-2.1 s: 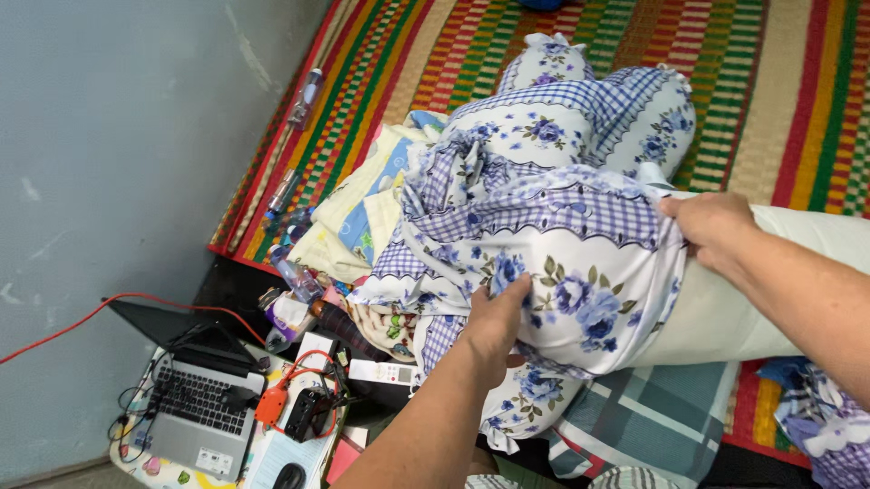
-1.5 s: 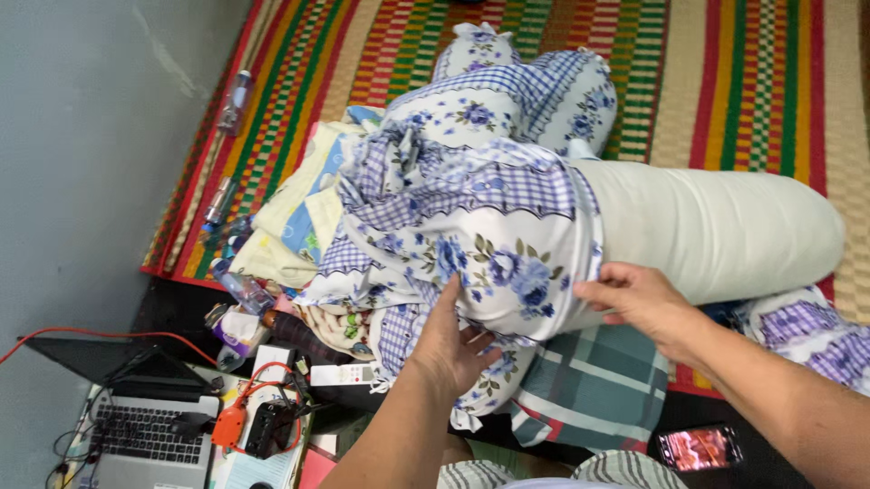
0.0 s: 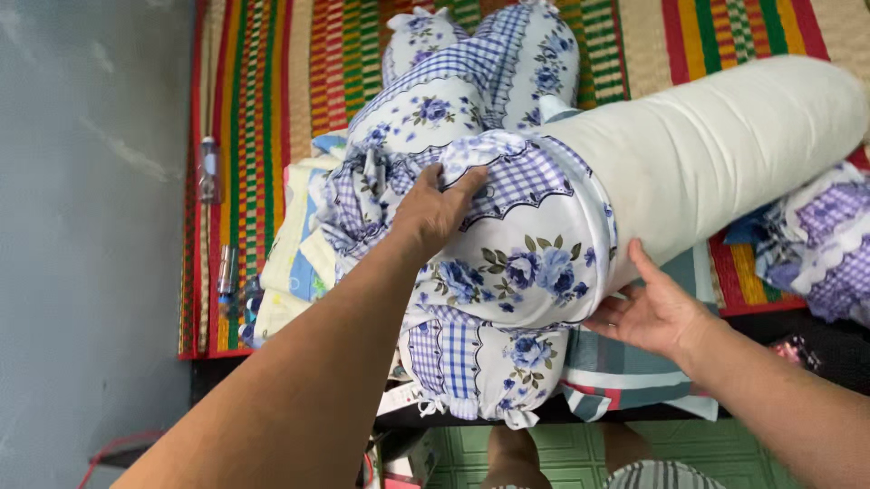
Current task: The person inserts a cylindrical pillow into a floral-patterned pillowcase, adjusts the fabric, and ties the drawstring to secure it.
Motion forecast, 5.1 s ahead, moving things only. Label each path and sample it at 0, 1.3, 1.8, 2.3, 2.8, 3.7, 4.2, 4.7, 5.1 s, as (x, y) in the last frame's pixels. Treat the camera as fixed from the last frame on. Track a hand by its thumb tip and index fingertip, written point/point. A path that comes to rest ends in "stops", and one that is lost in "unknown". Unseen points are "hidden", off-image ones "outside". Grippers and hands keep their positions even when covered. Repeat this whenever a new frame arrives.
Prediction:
white cylindrical bolster pillow: (659, 174) (703, 229) (725, 224) (670, 125) (651, 206) (657, 165) (656, 160) (624, 199) (608, 207)
blue floral drawstring pillowcase: (489, 224) (483, 207) (517, 185) (469, 144) (447, 215) (458, 170) (451, 232) (407, 242) (403, 260)
left hand: (485, 173)/(431, 169) (280, 98)/(330, 81) (428, 93)/(331, 40) (620, 351)/(601, 319) (270, 250)/(308, 205) (397, 259)/(422, 242) (537, 289)/(555, 296) (527, 252)/(503, 272) (548, 290)/(534, 268)
right hand: (634, 243)/(598, 279) (627, 223)/(587, 230) (639, 228)/(611, 240) (630, 160)/(599, 166) (609, 222)/(598, 234) (631, 207)/(608, 195) (614, 209)/(598, 198) (589, 223)/(576, 213) (556, 229)/(568, 225)

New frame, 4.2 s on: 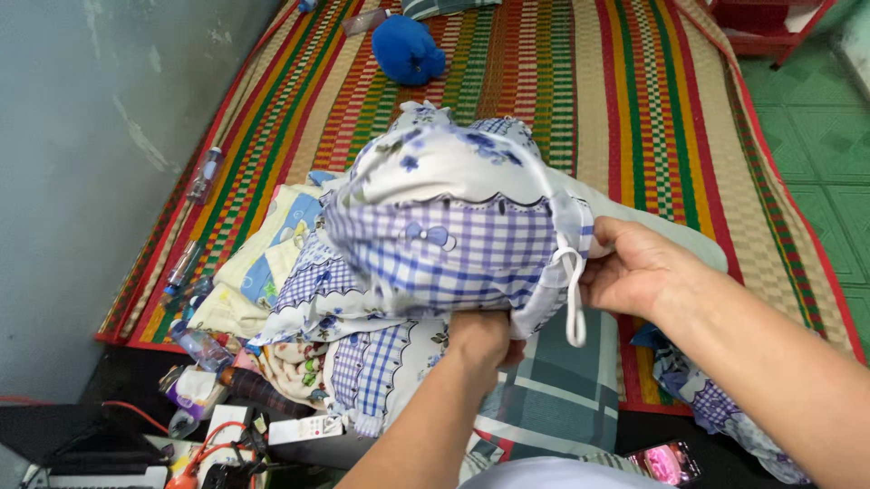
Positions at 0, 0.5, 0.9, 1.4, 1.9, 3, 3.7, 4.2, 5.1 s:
white cylindrical bolster pillow: (614, 209) (588, 221) (575, 234) (580, 246) (578, 264) (597, 267) (609, 284) stops
blue floral drawstring pillowcase: (449, 231) (416, 217) (404, 239) (403, 243) (394, 260) (420, 282) (424, 314) (448, 336) (451, 350)
left hand: (505, 302)/(518, 313) (514, 226)/(490, 248) (520, 274)/(512, 258) (538, 241)/(519, 260) (498, 276)/(496, 267) (535, 321)/(525, 324) (508, 318)/(488, 322) (434, 302)/(436, 277) (426, 303)/(440, 295)
right hand: (579, 236)/(569, 226) (559, 250)/(549, 243) (530, 256)/(541, 257) (521, 272)/(511, 280) (519, 319)/(520, 323) (548, 314)/(554, 335) (506, 314)/(498, 316) (492, 287)/(481, 294) (490, 310)/(478, 314)

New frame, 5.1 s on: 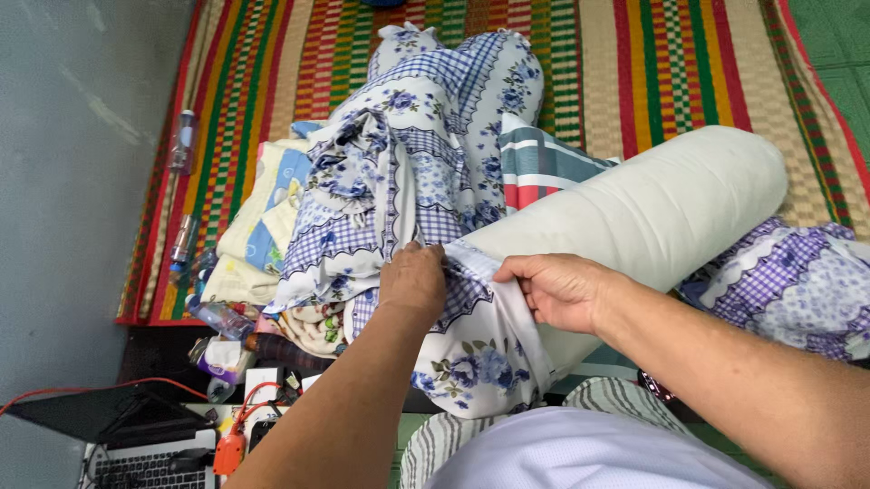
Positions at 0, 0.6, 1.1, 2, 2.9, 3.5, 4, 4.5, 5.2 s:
white cylindrical bolster pillow: (618, 228) (628, 225) (624, 275) (634, 232) (626, 231) (624, 244) (623, 263) (626, 234) (632, 241)
blue floral drawstring pillowcase: (462, 319) (481, 325) (468, 308) (479, 315) (477, 285) (502, 281) (516, 296) (511, 310) (507, 298)
left hand: (430, 273)/(443, 262) (476, 267)/(483, 259) (529, 273)/(533, 267) (449, 276)/(440, 265) (447, 298)/(442, 300) (503, 323)/(502, 319) (468, 325)/(470, 326) (454, 332)/(453, 334) (449, 355)/(446, 356)
right hand: (497, 275)/(485, 279) (532, 261)/(521, 277) (569, 295)/(512, 261) (509, 242)/(490, 247) (522, 197)/(511, 203) (517, 219)/(527, 223) (545, 225)/(557, 223) (591, 279)/(595, 286) (609, 329)/(610, 334)

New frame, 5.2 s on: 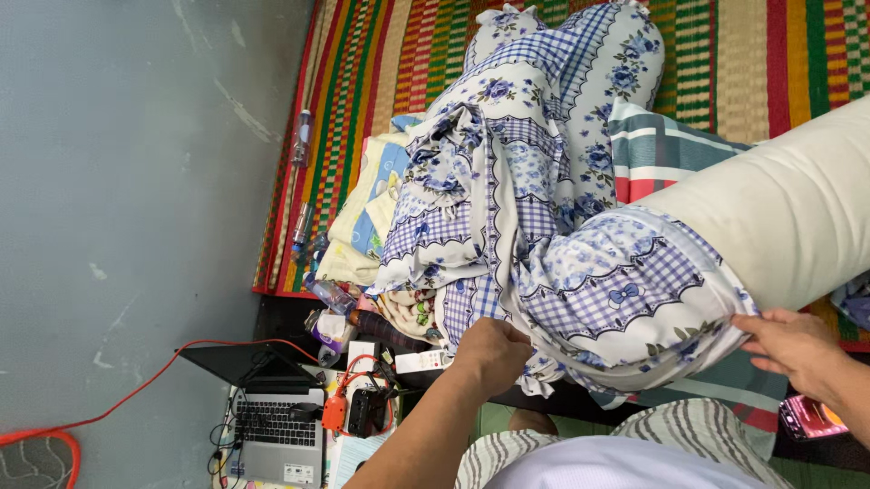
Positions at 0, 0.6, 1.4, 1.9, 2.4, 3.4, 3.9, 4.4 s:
white cylindrical bolster pillow: (768, 224) (752, 232) (791, 219) (776, 210) (853, 156) (526, 188) (586, 152) (592, 158)
blue floral drawstring pillowcase: (598, 288) (599, 287) (602, 301) (616, 301) (652, 231) (332, 256) (384, 184) (380, 185)
left hand: (527, 353)/(524, 353) (517, 345)/(514, 344) (592, 265)/(553, 240) (622, 250)/(572, 223) (630, 132)/(625, 169) (222, 205)/(270, 189) (488, 209)/(435, 164) (472, 195)/(430, 171)
right hand: (731, 323)/(733, 328) (711, 344)/(714, 345) (717, 340)/(713, 346) (737, 325)/(695, 336) (821, 227)/(758, 241) (445, 229)/(448, 251) (485, 144)/(484, 166) (551, 201)/(548, 121)

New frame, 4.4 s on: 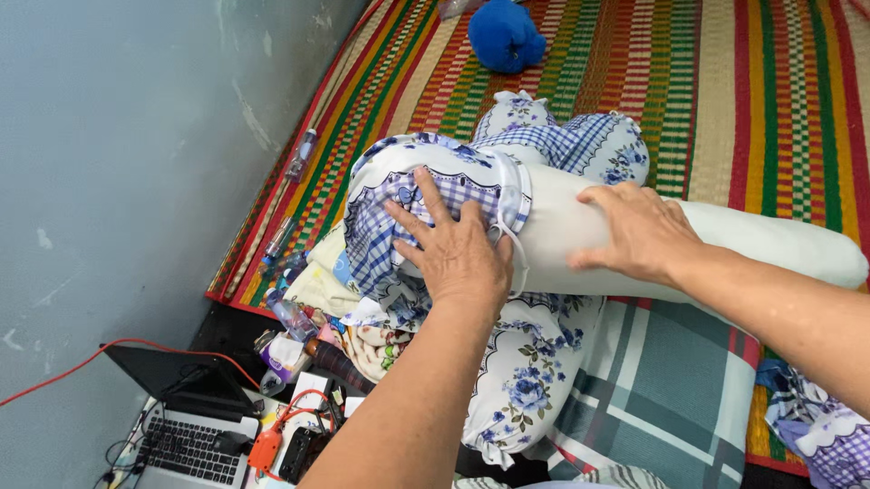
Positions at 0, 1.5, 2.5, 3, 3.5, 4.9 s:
white cylindrical bolster pillow: (625, 242) (612, 240) (593, 293) (574, 287) (580, 307) (592, 326)
blue floral drawstring pillowcase: (421, 211) (412, 187) (471, 121) (447, 151) (467, 177) (453, 186)
left hand: (509, 245)/(474, 211) (464, 225)/(418, 194) (537, 218)/(529, 213) (494, 252)/(482, 240) (496, 293)/(482, 273) (498, 265)/(493, 260)
right hand: (572, 270)/(583, 198) (677, 267)/(690, 257) (579, 325)/(614, 330) (554, 343)/(583, 346) (568, 298)/(598, 249) (588, 295)/(602, 255)

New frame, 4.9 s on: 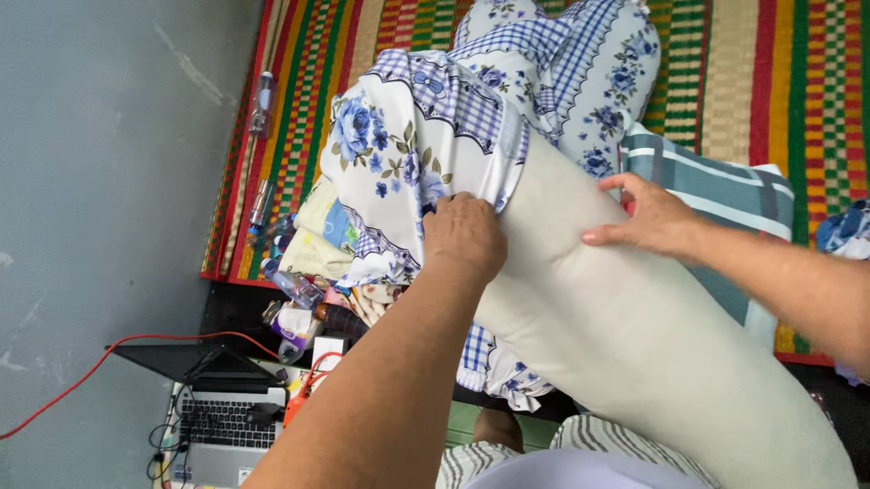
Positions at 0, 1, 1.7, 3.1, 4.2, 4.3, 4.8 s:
white cylindrical bolster pillow: (598, 278) (592, 301) (618, 339) (632, 343) (567, 358) (574, 356) (559, 361)
blue floral drawstring pillowcase: (421, 149) (393, 171) (416, 219) (417, 239) (433, 256) (439, 254) (426, 256)
left hand: (487, 231)/(482, 224) (491, 185)/(487, 161) (559, 242)/(530, 239) (499, 216)/(494, 202) (354, 279)/(323, 256) (356, 275)/(323, 253) (350, 274)/(344, 270)
right hand: (591, 242)/(605, 192) (535, 241)/(554, 172) (555, 266)/(549, 199) (559, 279)/(562, 211) (424, 168)/(414, 147) (427, 173)/(422, 154) (482, 217)/(480, 208)

